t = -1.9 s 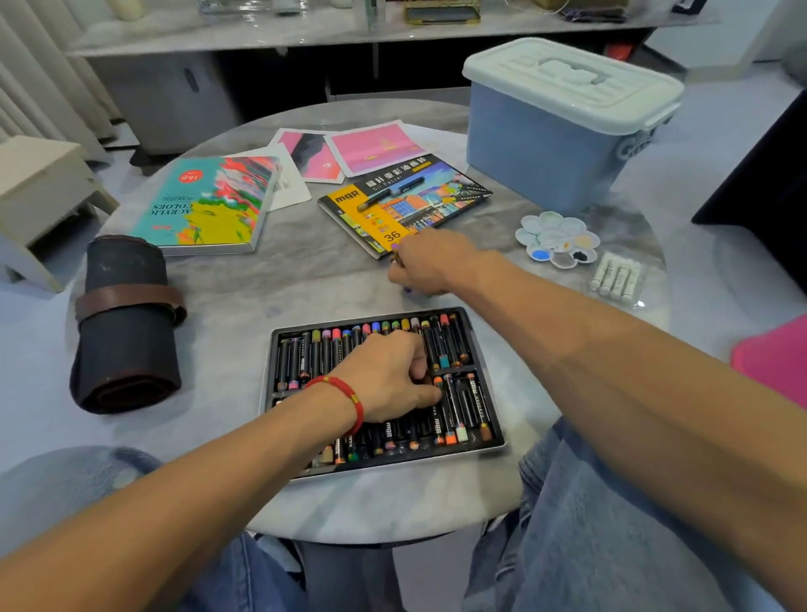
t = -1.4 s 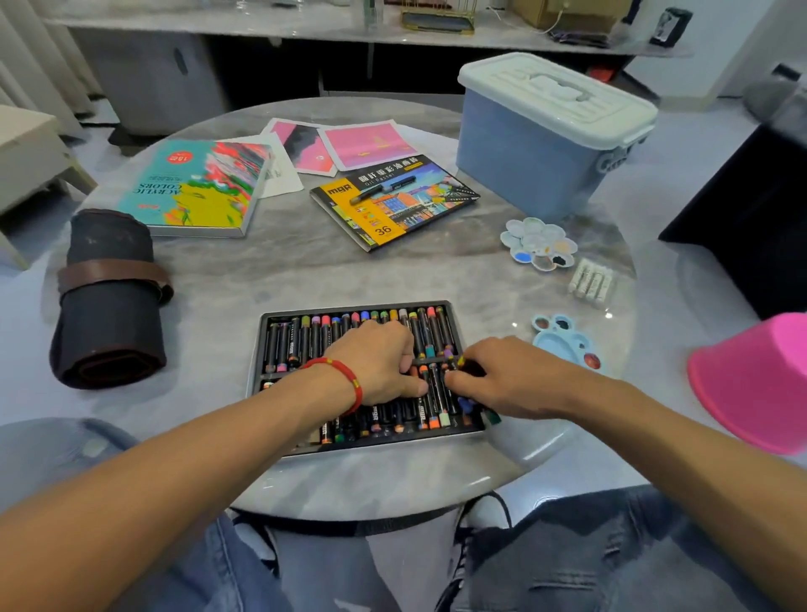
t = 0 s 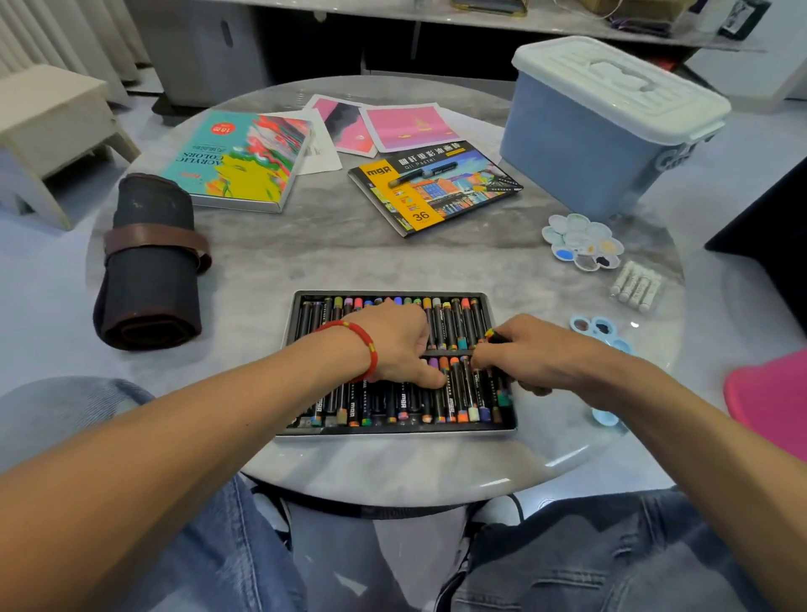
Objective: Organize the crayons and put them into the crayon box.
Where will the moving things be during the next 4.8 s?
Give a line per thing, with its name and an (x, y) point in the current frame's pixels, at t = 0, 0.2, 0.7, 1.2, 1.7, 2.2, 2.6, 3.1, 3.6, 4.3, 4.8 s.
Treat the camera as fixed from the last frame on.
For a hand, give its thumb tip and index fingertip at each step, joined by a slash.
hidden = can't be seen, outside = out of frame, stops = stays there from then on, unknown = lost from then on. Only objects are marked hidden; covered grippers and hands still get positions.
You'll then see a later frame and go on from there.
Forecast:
green crayon with black wrapper: (497, 360) (466, 363) (418, 389) stops
crayon with black wrapper: (406, 178) (406, 178) (406, 178) (406, 178) (406, 178) (406, 178) (407, 189) (407, 202) (322, 336) (306, 393) hidden
crayon with black wrapper: (441, 169) (441, 169) (441, 169) (441, 169) (441, 169) (441, 169) (442, 180) (442, 194) (348, 368) (331, 391) hidden
left hand: (446, 376)/(410, 358) (437, 380)/(405, 355) (386, 336)/(359, 326) (387, 333)/(364, 328) (371, 337)/(351, 334) (375, 243)/(376, 241) (392, 182)/(395, 166) (382, 197)/(383, 188) (312, 342)/(323, 334) (314, 381)/(294, 363) (334, 317)/(325, 305)
right hand: (470, 358)/(492, 368) (442, 354)/(459, 363) (395, 373)/(406, 357) (406, 380)/(418, 359) (377, 352)/(381, 342) (395, 291)/(414, 290) (454, 186)/(447, 148) (456, 192)/(458, 192) (338, 358)/(344, 350) (327, 381)/(337, 364) (376, 277)/(387, 282)

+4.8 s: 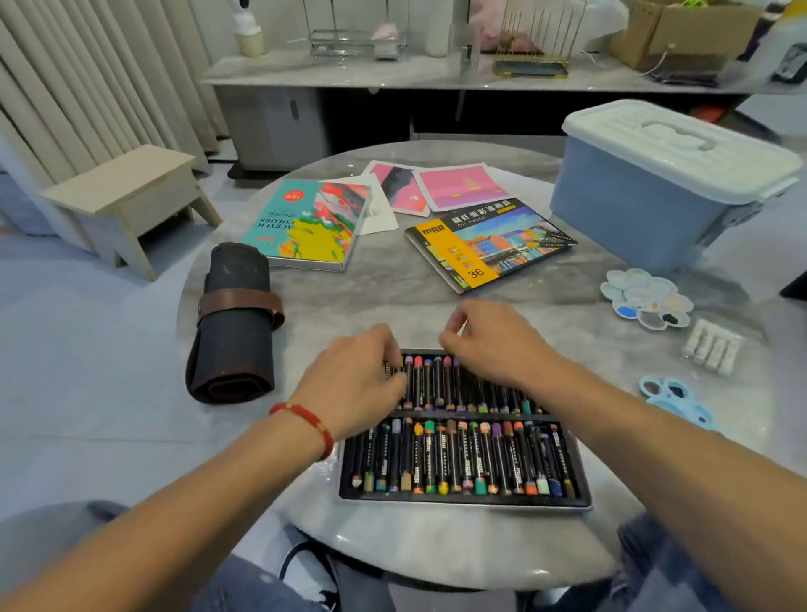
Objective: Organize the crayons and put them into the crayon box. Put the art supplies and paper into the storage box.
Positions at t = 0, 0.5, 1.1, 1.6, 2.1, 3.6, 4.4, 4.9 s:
black tray of crayons: (460, 423) (460, 423) (460, 423) (454, 405) (612, 281) hidden hidden hidden
yellow and black oil pastel box: (490, 242) (490, 242) (506, 236) (405, 250) (373, 241) (489, 272) (318, 204) (318, 206)
left hand: (399, 379)/(391, 368) (473, 274)/(459, 271) (469, 252)/(458, 248) (329, 233)/(335, 239) (276, 207)/(280, 230) (390, 255)/(411, 262) (338, 238)/(326, 236) (494, 232)/(502, 215)
right hand: (438, 339)/(448, 344) (557, 325)/(552, 323) (563, 369)/(557, 370) (555, 339)/(536, 374) (728, 314)/(698, 299) (601, 244)/(548, 255) (489, 290)/(481, 291) (741, 187)/(744, 219)

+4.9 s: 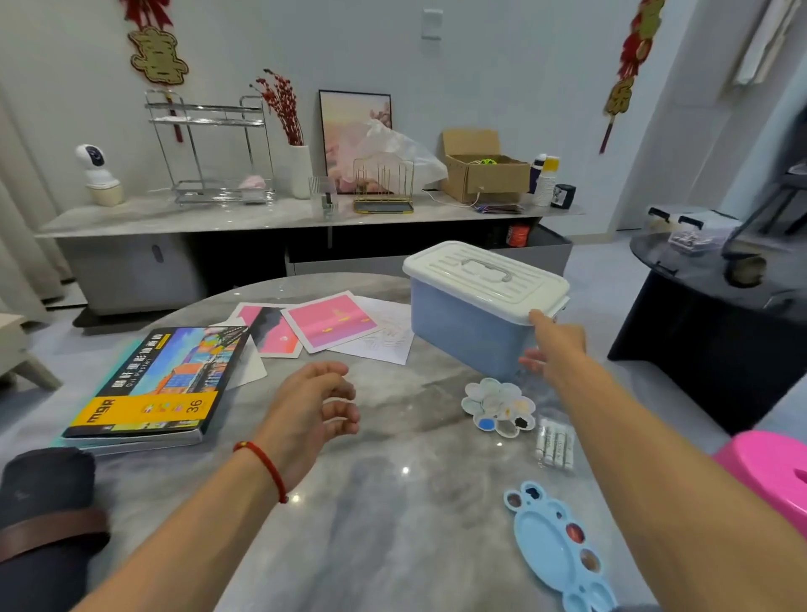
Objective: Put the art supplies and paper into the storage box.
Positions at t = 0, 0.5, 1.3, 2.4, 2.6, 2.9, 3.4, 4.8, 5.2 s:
black roll-up pencil case with brown strap: (44, 530) (44, 530) (44, 530) (44, 530) (44, 530) (44, 530) (10, 577) (329, 504) (299, 518)
blue plastic storage box: (477, 328) (471, 322) (335, 509) (340, 469) stops
white storage box lid with handle: (485, 276) (478, 271) (329, 418) (500, 332) (488, 334) (481, 342) (467, 343) stops
left hand: (342, 390)/(347, 372) (333, 382)/(334, 368) (207, 412)/(215, 414) (275, 402)/(275, 366) (267, 402)/(274, 367) (147, 421)/(174, 396) (87, 529)/(1, 458) (132, 440)/(140, 447) (116, 416)/(69, 447)
right hand: (532, 313)/(544, 333) (518, 300)/(530, 299) (469, 424)/(455, 428) (532, 350)/(545, 351) (531, 357)/(536, 364) (520, 370)/(531, 379) (447, 341)/(434, 332) (299, 520)/(291, 476) (233, 334)/(238, 347)

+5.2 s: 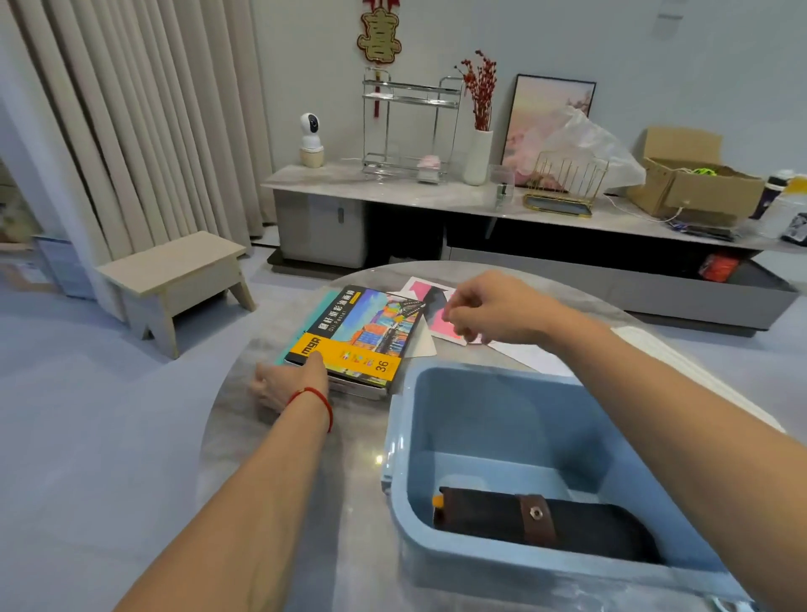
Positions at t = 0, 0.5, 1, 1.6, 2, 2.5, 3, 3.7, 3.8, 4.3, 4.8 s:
yellow and black oil pastel box: (358, 333) (348, 335) (342, 291) (515, 331) (556, 412) (533, 411) (530, 449) (531, 449) (535, 446) (506, 469) (506, 469)
teal acrylic colors box: (353, 385) (343, 381) (340, 324) (543, 381) (576, 469) (542, 452) (547, 493) (552, 491) (555, 489) (531, 494) hidden
pink paintings and white sketch papers: (448, 315) (448, 315) (448, 315) (448, 315) (448, 315) (448, 315) (448, 315) (448, 315) (448, 315) (448, 315) (471, 317)
left hand: (323, 354)/(284, 367) (311, 357)/(291, 369) (311, 317)/(298, 322) (414, 322)/(432, 326) (433, 323)/(457, 342) (480, 457)/(497, 403) (507, 475)/(531, 452) (532, 493)/(536, 449) (535, 495)/(532, 450) (445, 320)/(455, 328) (395, 333)/(375, 310)
right hand: (453, 315)/(452, 328) (361, 341)/(367, 337) (364, 285)/(374, 292) (644, 366)/(643, 309) (698, 468)/(699, 414) (592, 475)/(613, 442) (609, 496)/(570, 467) (610, 503)/(569, 465) (619, 495)/(579, 457) (673, 375)/(650, 380) (531, 330)/(537, 320)

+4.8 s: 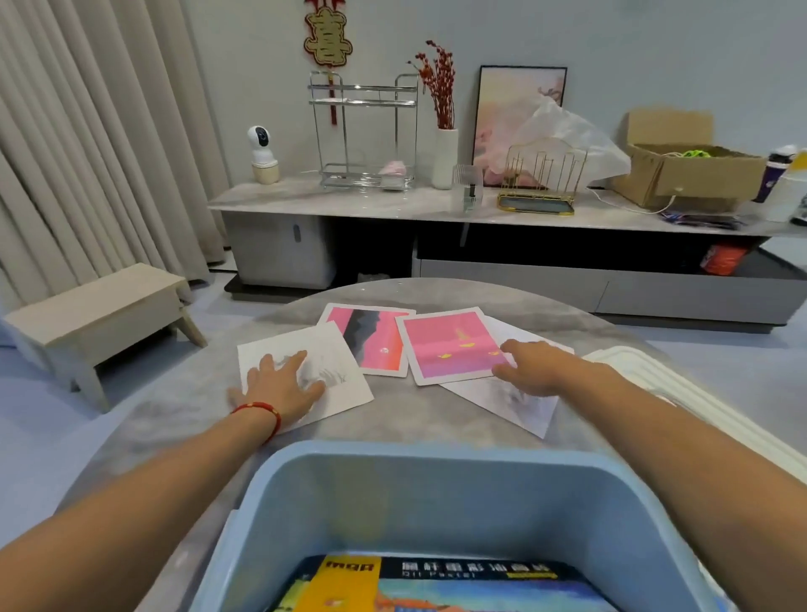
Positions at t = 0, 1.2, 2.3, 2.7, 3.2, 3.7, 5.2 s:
pink paintings and white sketch papers: (422, 351) (394, 360) (363, 356) (370, 338) (419, 303) (416, 353) (528, 539)
left hand: (326, 379)/(305, 350) (339, 357)/(333, 342) (340, 366)/(332, 345) (322, 333)/(301, 332) (384, 346)/(366, 313) (375, 358)/(360, 329) outside
right hand: (495, 364)/(506, 348) (443, 344)/(468, 344) (387, 332)/(402, 331) (401, 333)/(417, 318) (472, 326)/(476, 299) (461, 362)/(469, 327) (743, 589)/(785, 575)

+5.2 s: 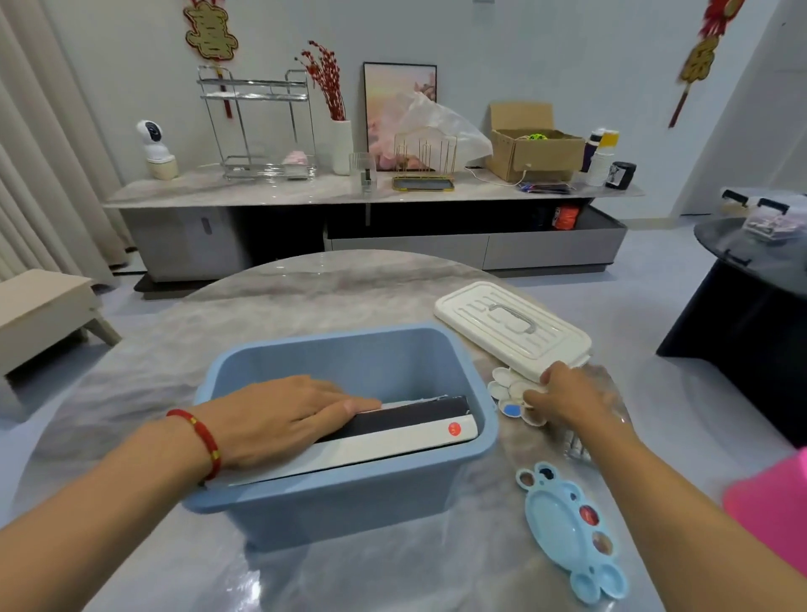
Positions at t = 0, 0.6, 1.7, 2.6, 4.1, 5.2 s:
white storage box lid with handle: (512, 326) (512, 326) (512, 326) (512, 326) (512, 326) (347, 366)
left hand: (360, 403)/(385, 408) (368, 404)/(369, 420) (359, 397)/(368, 395) (288, 379)/(304, 363) (306, 390)/(316, 377) (131, 336)/(190, 344)
right hand: (525, 392)/(550, 383) (480, 406)/(517, 384) (513, 544)/(547, 464) (330, 341)/(337, 345) (515, 388)/(523, 366) (475, 402)/(467, 388)

